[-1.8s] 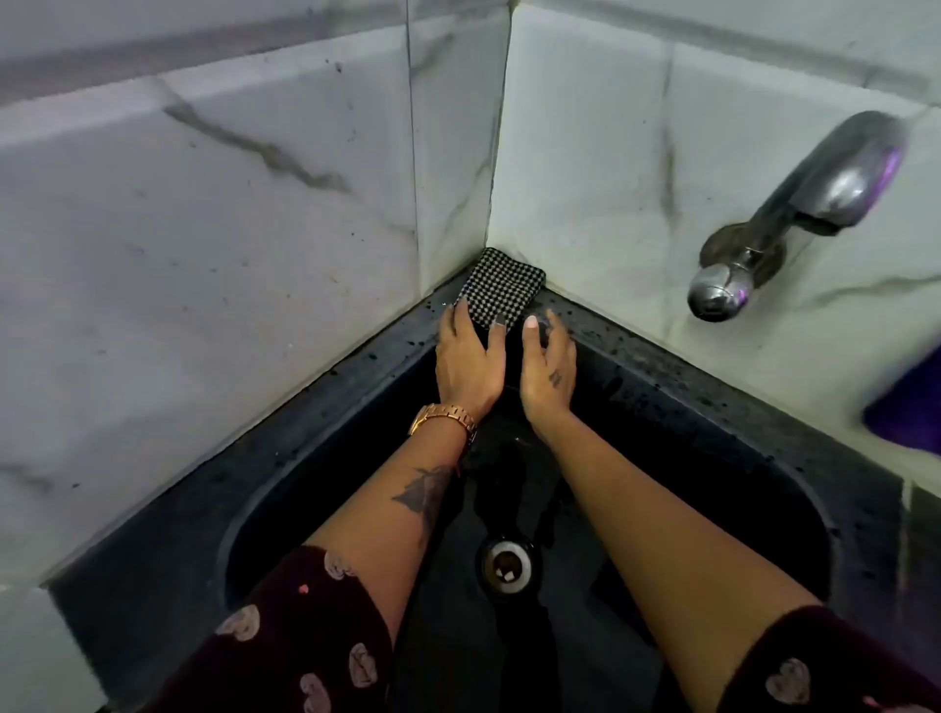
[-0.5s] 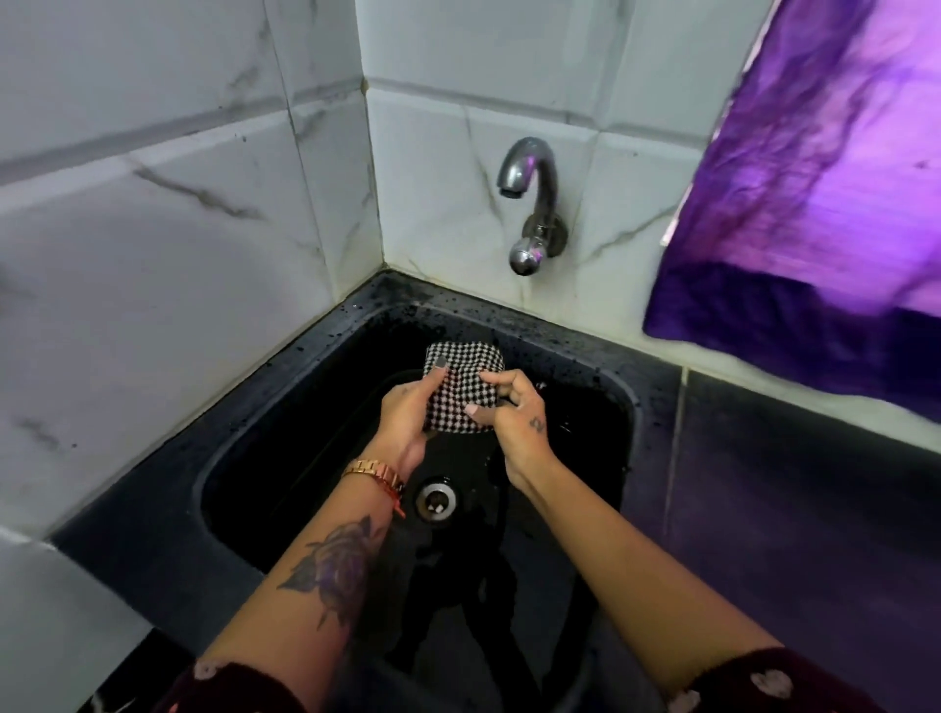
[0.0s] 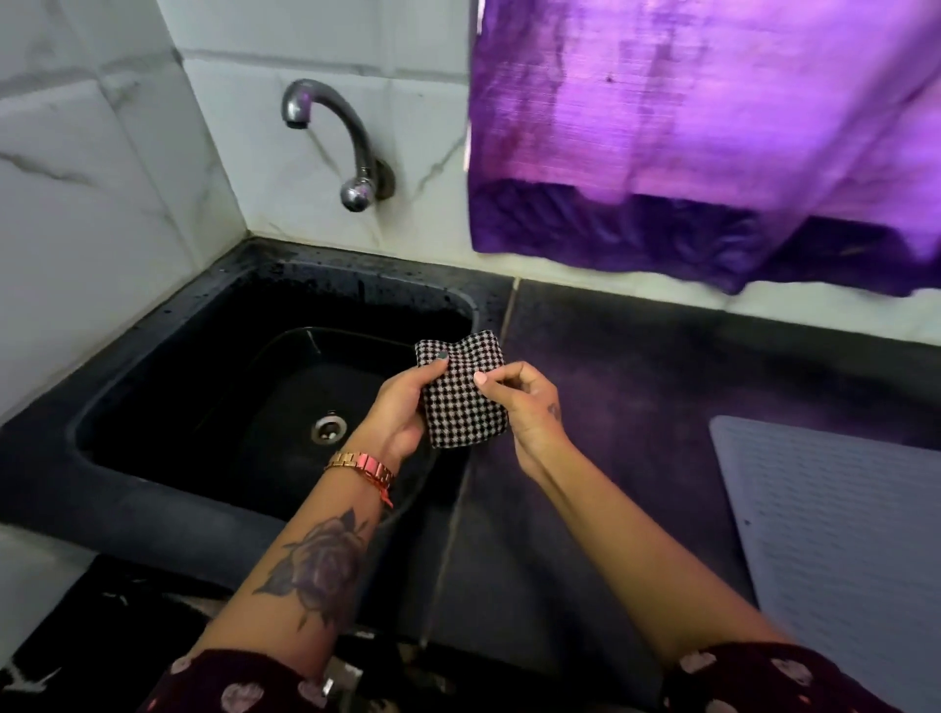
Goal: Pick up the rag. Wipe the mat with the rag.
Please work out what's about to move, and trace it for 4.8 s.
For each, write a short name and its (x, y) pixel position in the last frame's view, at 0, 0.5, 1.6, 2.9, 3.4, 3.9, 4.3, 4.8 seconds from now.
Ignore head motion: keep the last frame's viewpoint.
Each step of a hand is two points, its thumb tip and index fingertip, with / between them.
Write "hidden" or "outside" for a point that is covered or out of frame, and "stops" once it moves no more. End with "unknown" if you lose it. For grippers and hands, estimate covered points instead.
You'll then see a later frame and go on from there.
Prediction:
black and white checkered rag: (462, 390) (740, 531) outside outside outside outside outside outside
left hand: (450, 363)/(462, 366) (704, 488)/(716, 481) (735, 475)/(713, 439) (737, 486)/(674, 440) (736, 486)/(676, 442) (739, 486)/(677, 442) (739, 486)/(677, 440) (747, 485)/(676, 439)
right hand: (472, 379)/(487, 378) (774, 520)/(795, 487) outside outside outside outside outside outside

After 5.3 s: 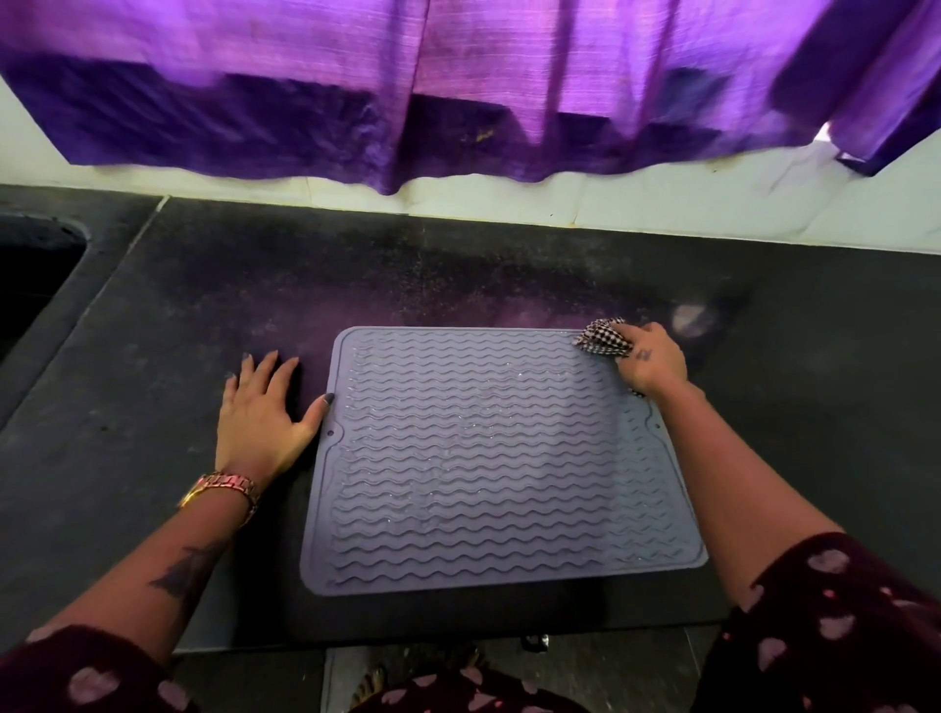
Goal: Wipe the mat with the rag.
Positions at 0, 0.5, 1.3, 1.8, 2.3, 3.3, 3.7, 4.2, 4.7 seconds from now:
black and white checkered rag: (607, 340) (573, 340) (537, 343) (605, 371) (592, 334) (503, 341) (480, 341) (432, 347) (413, 348)
right hand: (628, 352)/(616, 320) (583, 365)/(587, 320) (552, 373)/(537, 321) (620, 401)/(621, 359) (609, 353)/(609, 317) (491, 361)/(497, 319) (467, 364)/(475, 320) (439, 386)/(433, 330) (399, 382)/(406, 336)

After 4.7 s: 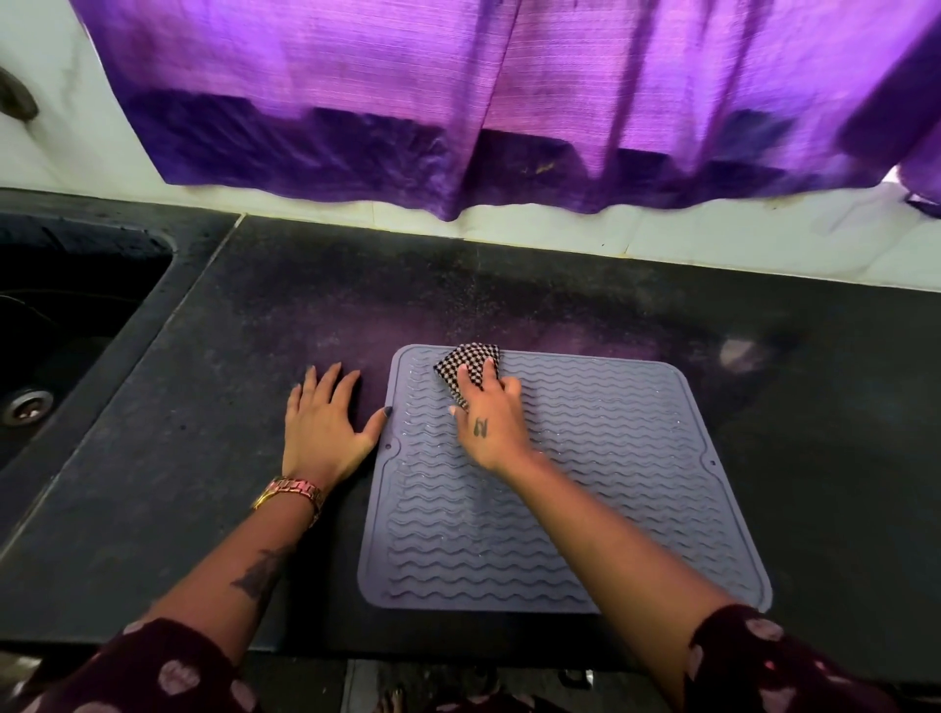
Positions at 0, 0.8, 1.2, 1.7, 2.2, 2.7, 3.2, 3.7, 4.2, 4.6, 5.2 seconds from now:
black and white checkered rag: (469, 369) (434, 361) (417, 360) (407, 366) (394, 382) (395, 386) (396, 405) (400, 417) (408, 427) (460, 405) (413, 398)
left hand: (383, 407)/(352, 372) (378, 405)/(354, 370) (378, 405)/(354, 369) (374, 406)/(354, 367) (361, 400)/(350, 362) (357, 396)/(347, 362) stops
right hand: (454, 401)/(463, 357) (465, 393)/(439, 342) (454, 383)/(419, 334) (441, 375)/(400, 340) (439, 412)/(391, 368) (438, 415)/(387, 375) (437, 428)/(387, 394) (448, 456)/(392, 418) (457, 450)/(401, 420) (476, 407)/(471, 387) (435, 404)/(420, 357)

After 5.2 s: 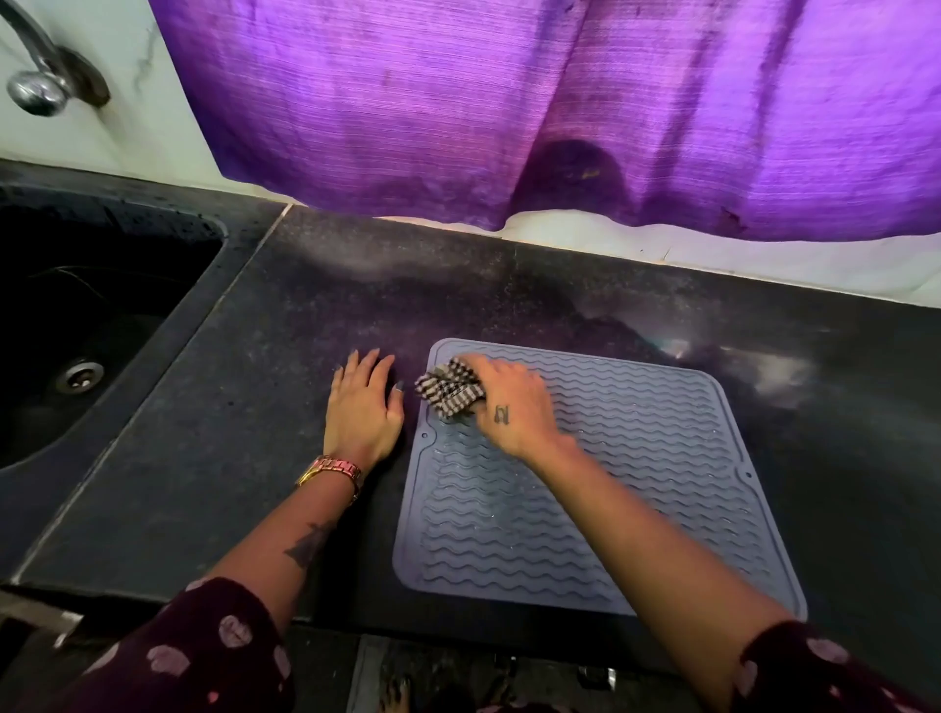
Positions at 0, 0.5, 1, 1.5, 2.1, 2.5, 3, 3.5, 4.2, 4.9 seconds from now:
black and white checkered rag: (451, 390) (439, 421) (457, 447) (462, 453) (435, 487) (433, 502) (427, 514) (424, 553) (440, 578) (455, 491)
left hand: (395, 381)/(387, 351) (395, 380)/(388, 351) (404, 395)/(388, 355) (409, 406)/(390, 371) (410, 407)/(388, 376) (413, 408)/(387, 376) stops
right hand: (473, 397)/(461, 350) (474, 419)/(426, 385) (491, 447)/(451, 408) (504, 462)/(459, 418) (474, 504)/(418, 456) (472, 520)/(409, 481) (457, 531)/(409, 489) (459, 587)/(397, 540) (478, 591)/(414, 571) (455, 516)/(453, 465)

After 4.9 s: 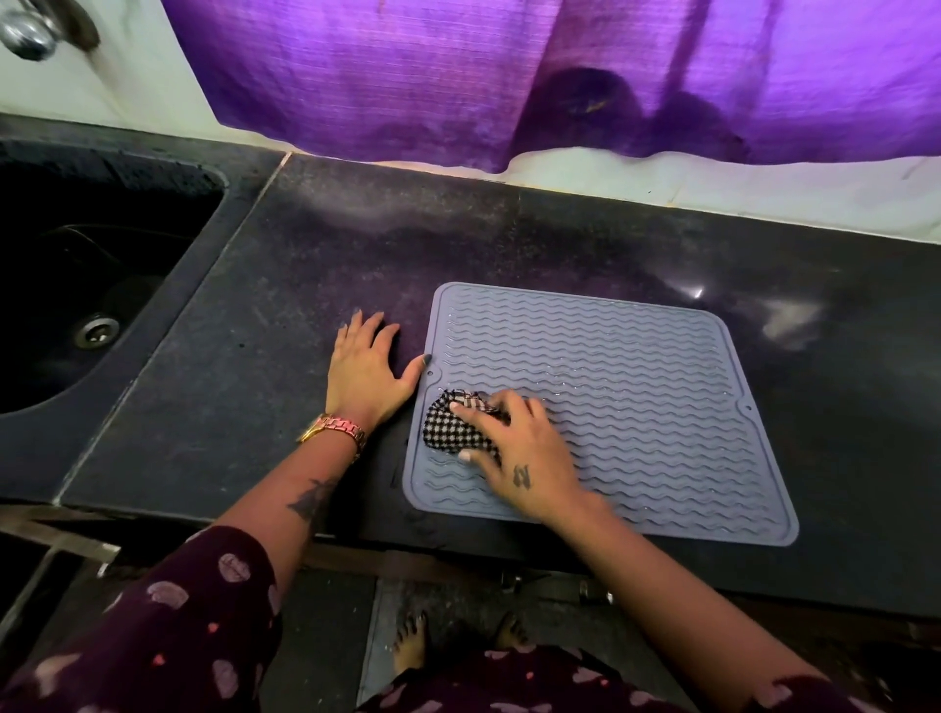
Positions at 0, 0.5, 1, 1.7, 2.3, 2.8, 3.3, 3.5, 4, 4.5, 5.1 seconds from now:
black and white checkered rag: (460, 422) (434, 396) (425, 460) (451, 497) (503, 419) (432, 406) (420, 461) (419, 479) (521, 470) (495, 445) (560, 445)
left hand: (423, 352)/(392, 322) (416, 351)/(396, 321) (413, 350)/(394, 324) (422, 354)/(397, 323) (424, 353)/(396, 321) (420, 354)/(386, 314) (427, 355)/(387, 314) (426, 354)/(385, 315) (426, 356)/(387, 318) (428, 351)/(418, 313) (517, 372)/(494, 331)
right hand: (460, 444)/(458, 399) (450, 410)/(429, 376) (448, 474)/(415, 452) (479, 506)/(449, 496) (487, 406)/(503, 369) (440, 409)/(423, 375) (431, 462)/(415, 432) (434, 485)/(416, 457) (515, 459)/(504, 421) (515, 454)/(502, 406) (580, 472)/(574, 424)

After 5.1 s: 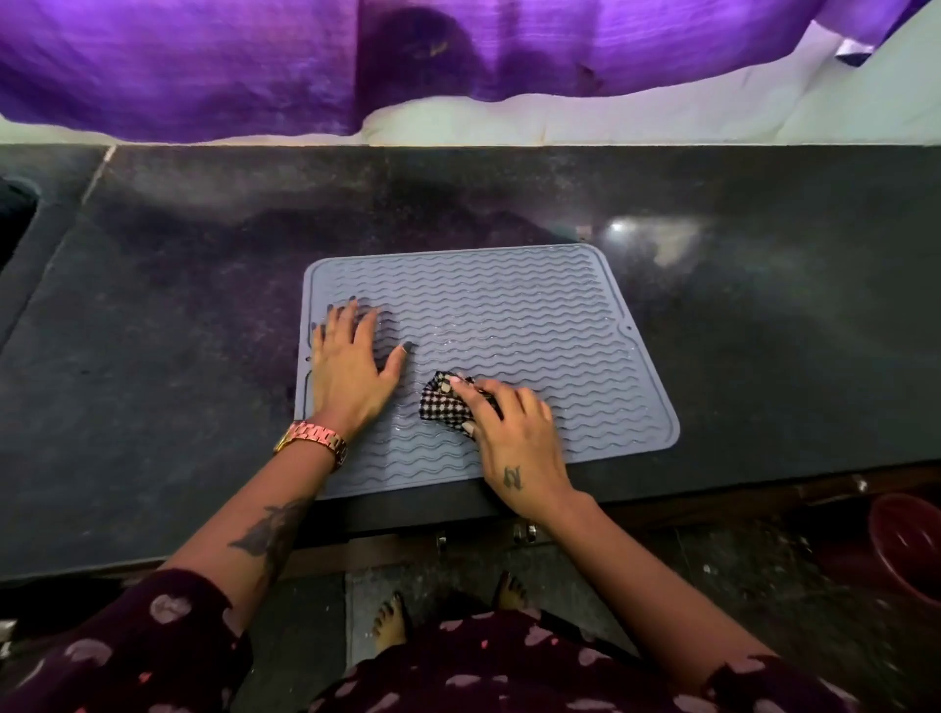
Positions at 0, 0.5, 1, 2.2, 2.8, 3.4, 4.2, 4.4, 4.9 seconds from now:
black and white checkered rag: (451, 403) (520, 384) (555, 381) (632, 355) (617, 346) (717, 338) (678, 363) (670, 361) (664, 355)
left hand: (402, 340)/(372, 302) (417, 342)/(385, 303) (474, 335)/(440, 294) (509, 342)/(480, 302) (508, 342)/(479, 305) (512, 343)/(481, 305) (502, 345)/(476, 311) stops
right hand: (475, 425)/(462, 379) (543, 409)/(538, 365) (571, 400)/(568, 360) (652, 365)/(646, 329) (635, 367)/(645, 327) (744, 316)/(707, 318) (674, 349)/(695, 331) (674, 343)/(683, 339) (680, 340)/(682, 328)

